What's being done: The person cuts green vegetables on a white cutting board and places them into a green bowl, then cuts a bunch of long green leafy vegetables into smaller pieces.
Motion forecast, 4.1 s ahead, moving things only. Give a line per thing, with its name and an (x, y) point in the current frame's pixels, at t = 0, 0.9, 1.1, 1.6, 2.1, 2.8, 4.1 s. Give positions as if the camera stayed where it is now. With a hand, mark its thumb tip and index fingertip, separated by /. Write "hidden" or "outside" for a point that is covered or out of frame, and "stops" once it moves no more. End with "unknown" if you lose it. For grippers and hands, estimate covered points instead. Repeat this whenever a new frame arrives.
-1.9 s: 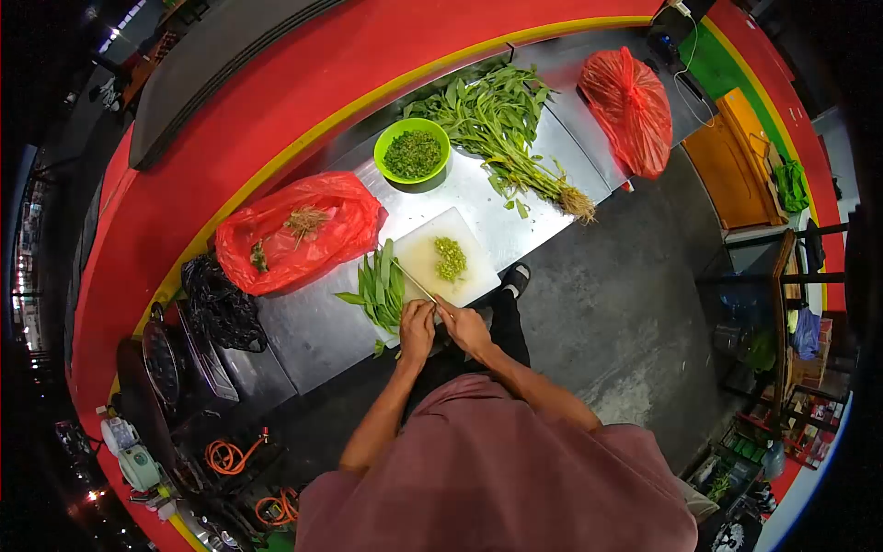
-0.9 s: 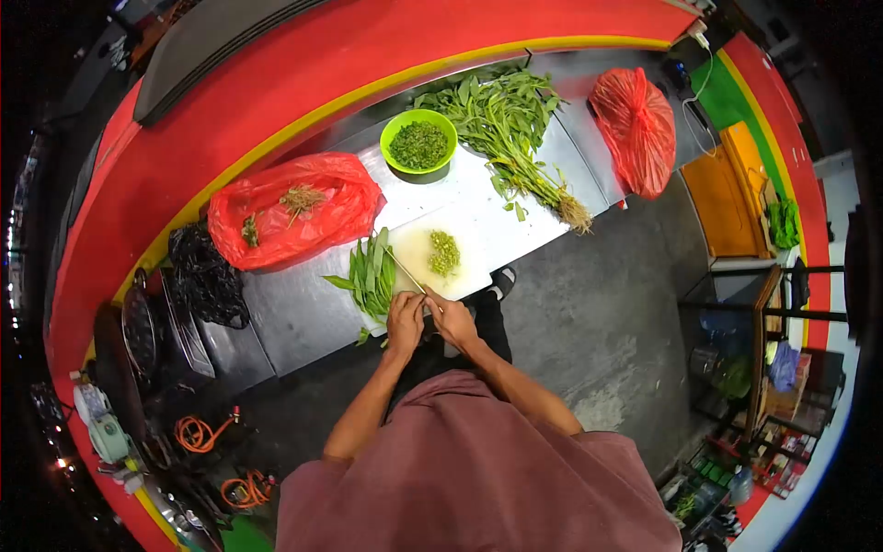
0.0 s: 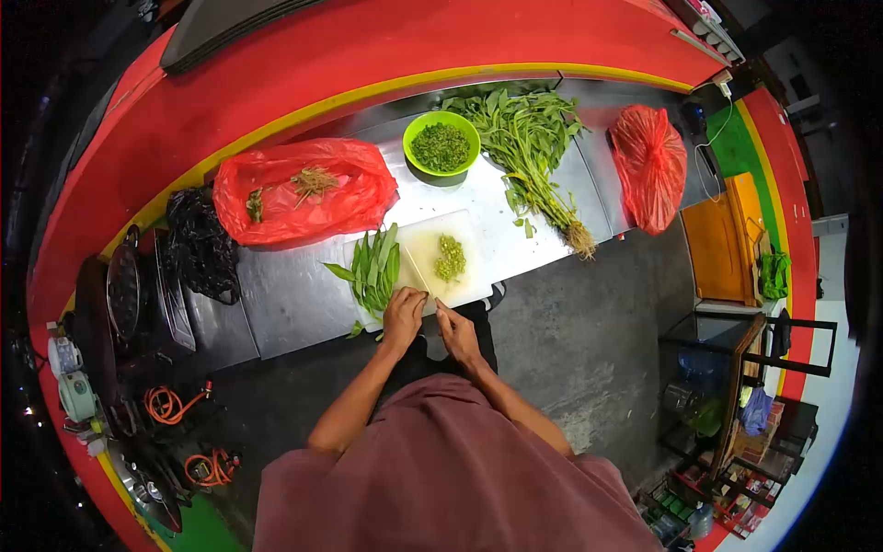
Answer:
kitchen knife: (425, 283) (419, 278) (421, 280) (422, 281) (440, 276) (460, 260) (429, 294)
right hand: (439, 307)/(438, 294) (436, 302)/(433, 290) (437, 307)/(436, 294) (437, 305)/(436, 294) (441, 308)/(446, 287) (456, 293)/(456, 285) (444, 329)/(445, 306)

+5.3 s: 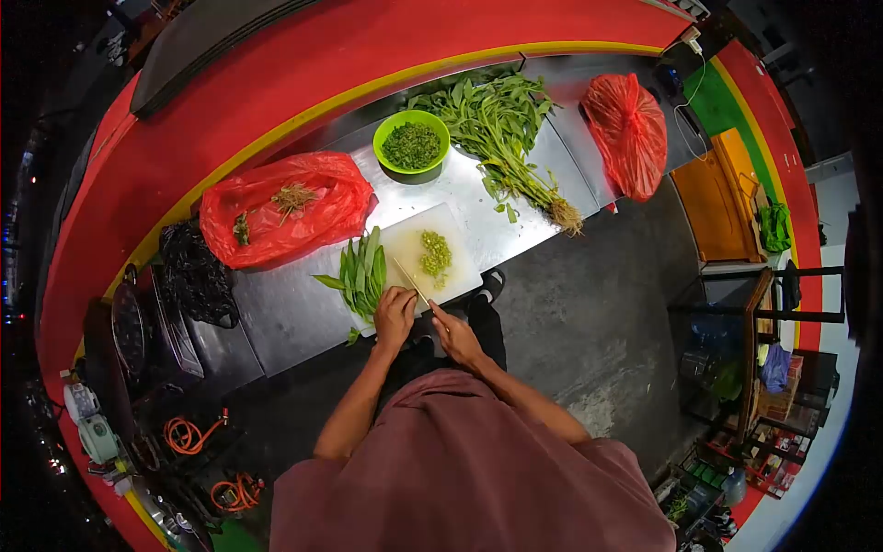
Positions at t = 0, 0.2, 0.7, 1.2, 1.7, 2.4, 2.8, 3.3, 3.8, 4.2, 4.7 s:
right hand: (435, 317)/(431, 295) (430, 310)/(427, 288) (427, 306)/(424, 287) (425, 300)/(420, 282) (426, 304)/(422, 282) (428, 306)/(425, 285) (431, 311)/(428, 292) (429, 309)/(427, 291) (428, 305)/(426, 285) stops

